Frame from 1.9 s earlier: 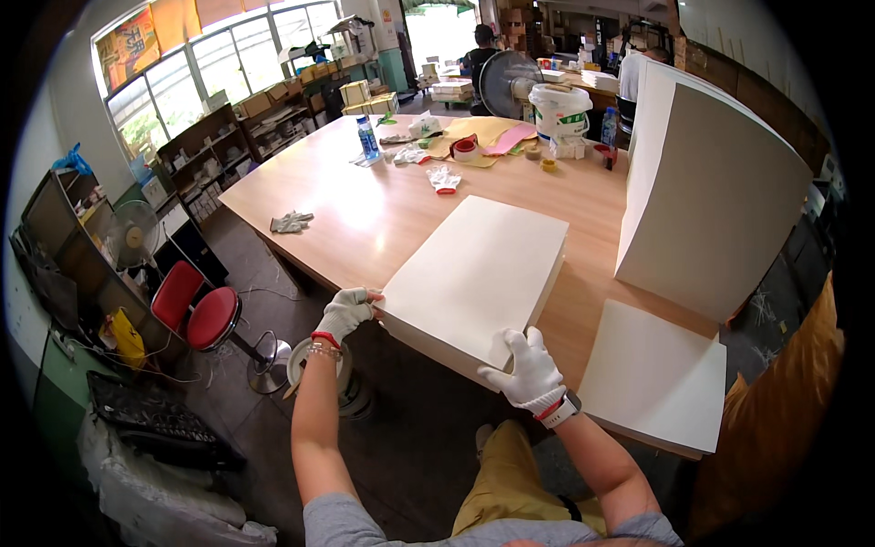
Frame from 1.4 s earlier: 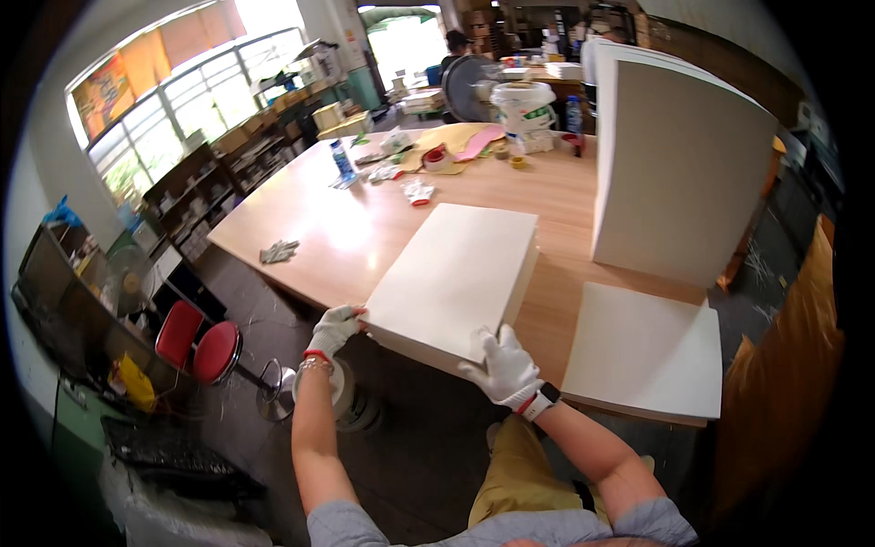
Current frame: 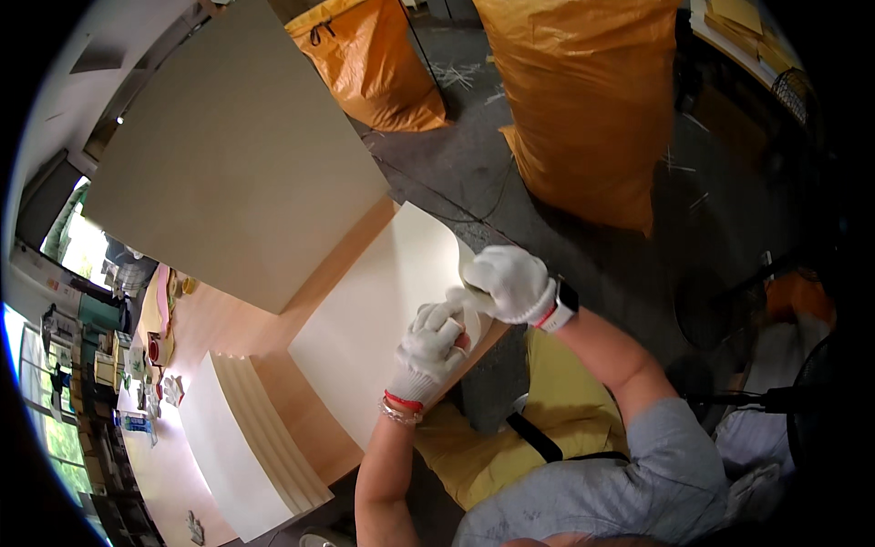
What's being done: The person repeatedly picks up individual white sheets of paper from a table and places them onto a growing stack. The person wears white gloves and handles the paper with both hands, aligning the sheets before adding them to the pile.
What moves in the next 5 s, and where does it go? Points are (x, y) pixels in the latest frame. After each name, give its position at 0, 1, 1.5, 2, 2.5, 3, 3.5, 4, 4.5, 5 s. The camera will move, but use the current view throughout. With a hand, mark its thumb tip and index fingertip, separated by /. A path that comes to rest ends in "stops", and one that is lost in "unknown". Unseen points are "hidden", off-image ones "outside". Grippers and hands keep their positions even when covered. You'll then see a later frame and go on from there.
left hand: (460, 342)/(458, 333) (464, 350)/(461, 320) stops
right hand: (451, 299)/(479, 283) (464, 266)/(488, 277) stops

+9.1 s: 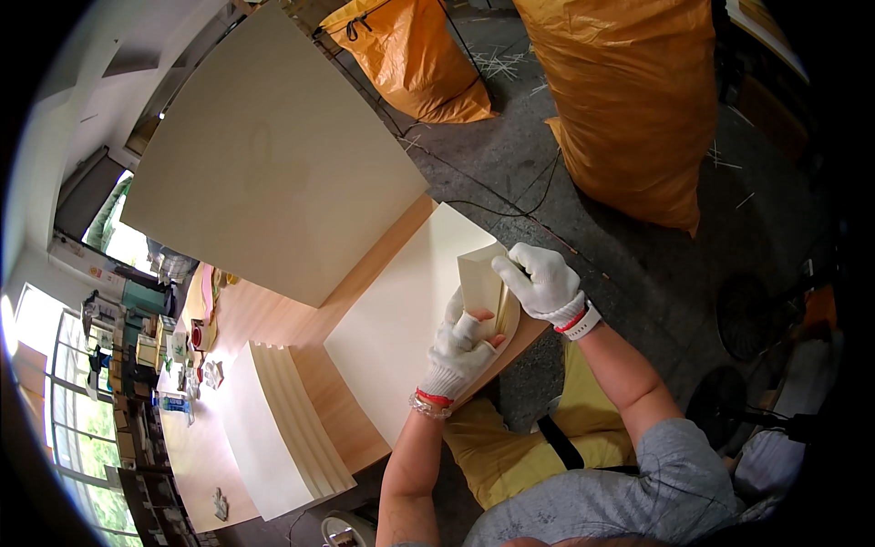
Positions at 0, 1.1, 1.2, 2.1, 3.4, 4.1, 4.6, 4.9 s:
bundle of white paper sheets: (413, 313) (414, 313) (415, 312) (415, 310) (411, 311) (362, 309) (242, 370) (194, 369)
left hand: (499, 337)/(490, 314) (486, 336)/(494, 313) (495, 337)/(493, 315) (498, 335)/(493, 313) (492, 332)/(493, 308) (392, 337)/(356, 303) (255, 426)/(218, 422) (172, 403)/(148, 402)
right hand: (497, 265)/(515, 271) (498, 269)/(515, 274) (499, 267)/(515, 273) (502, 268)/(516, 274) (514, 261)/(528, 265) (508, 310)/(500, 292) (441, 436)/(404, 418) (443, 441)/(407, 415)

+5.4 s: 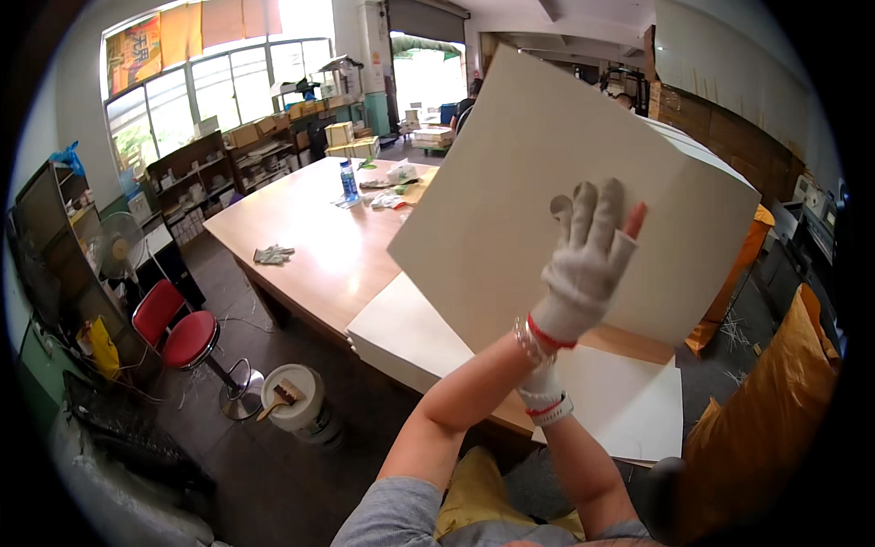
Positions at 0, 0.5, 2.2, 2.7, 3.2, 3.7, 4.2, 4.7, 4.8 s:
bundle of white paper sheets: (526, 205) (449, 298) (481, 277) stops
thin bundle of white paper sheets: (618, 403) (618, 403) (594, 426) (680, 420) (684, 148) (617, 181) (656, 186) (657, 202) (657, 202)
left hand: (611, 248)/(629, 199) (367, 320)/(366, 307) (512, 384)/(527, 360) (680, 373)/(677, 341) (671, 133)/(665, 129) (591, 154)/(576, 149) (648, 161)/(616, 134) (655, 325)/(634, 328) (650, 319)/(630, 324)
right hand: (527, 347)/(512, 327) (468, 355)/(487, 342) (660, 446)/(666, 444) (763, 394)/(761, 378) (829, 283)/(830, 273) (768, 316)/(765, 310) (706, 306)/(701, 308) (666, 306)/(646, 317) (662, 303)/(643, 317)

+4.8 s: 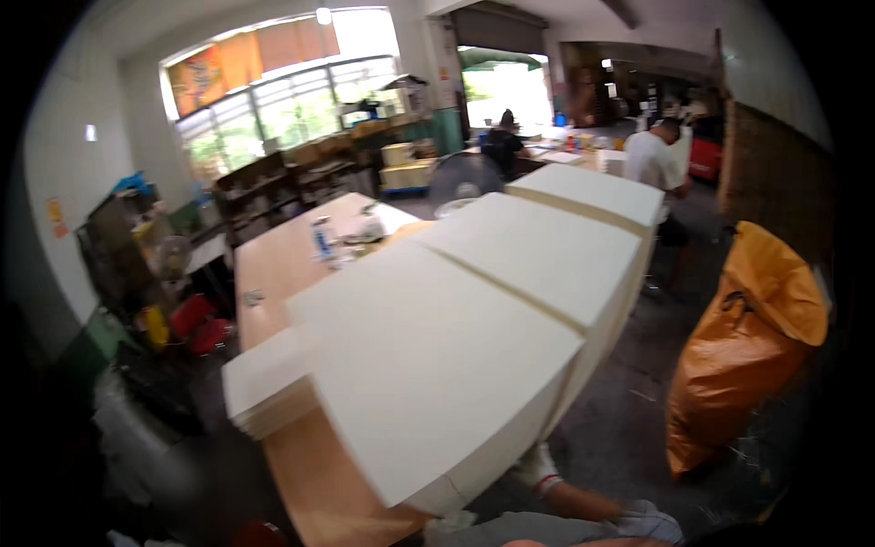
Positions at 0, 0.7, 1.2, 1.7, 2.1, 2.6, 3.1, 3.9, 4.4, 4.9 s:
thin bundle of white paper sheets: (431, 356) (388, 368) (377, 382) (368, 369) (391, 376) (415, 411) (387, 437) (388, 461) (418, 465) (251, 435)
tall stack of white paper: (444, 410) (401, 418) (385, 439) (380, 421) (396, 432) (425, 446) (388, 465) (377, 475) (381, 491) (233, 458)
left hand: (406, 467)/(403, 457) (409, 444)/(413, 438) (350, 456)/(362, 454) (337, 473)/(351, 472) (327, 494)/(341, 492) (326, 431)/(337, 440) (299, 413)/(311, 423) (316, 397)/(329, 408) (345, 389)/(361, 401) (201, 352)/(238, 345)
right hand: (541, 438)/(516, 442) (514, 457)/(499, 462) (466, 511)/(462, 513) (475, 415)/(474, 408) (494, 435)/(491, 426) (502, 526)/(501, 517) outside outside outside outside

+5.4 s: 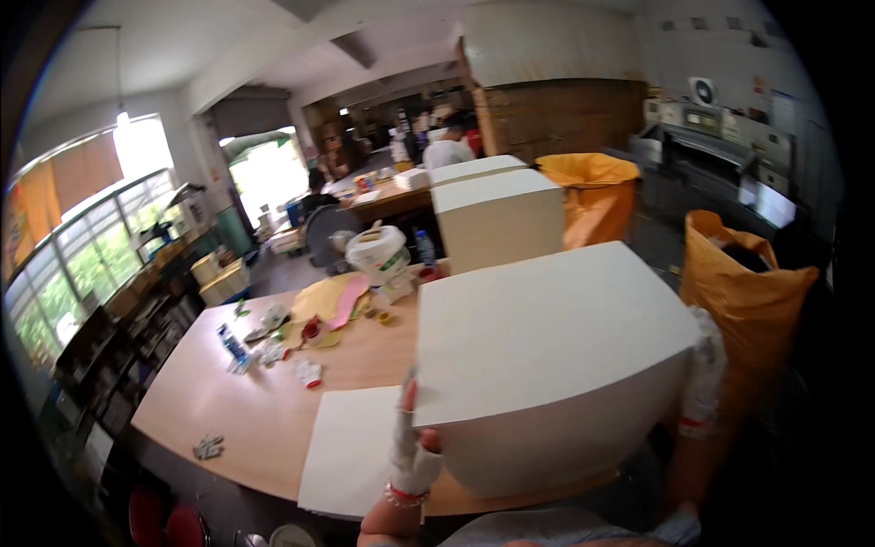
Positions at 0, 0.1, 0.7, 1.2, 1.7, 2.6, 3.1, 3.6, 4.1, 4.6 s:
thin bundle of white paper sheets: (547, 328) (540, 329) (536, 327) (541, 322) (528, 318) (562, 294) (567, 296) (565, 289) (558, 292) (555, 292)
tall stack of white paper: (547, 399) (542, 398) (553, 392) (548, 390) (542, 396) (587, 401) stops
left hand: (426, 428)/(403, 384) (411, 429)/(391, 393) (373, 409)/(361, 379) (379, 414)/(371, 388) (416, 412)/(392, 380) (600, 354)/(602, 346) (600, 356)/(601, 351) (606, 372)/(597, 348) (607, 366)/(620, 334) (606, 366)/(620, 337)
right hand: (698, 335)/(694, 311) (689, 336)/(686, 315) (671, 342)/(678, 315) (676, 341)/(678, 319) (685, 334)/(681, 311) (686, 307)/(693, 328) (670, 280)/(672, 301) (683, 276)/(681, 307) stops

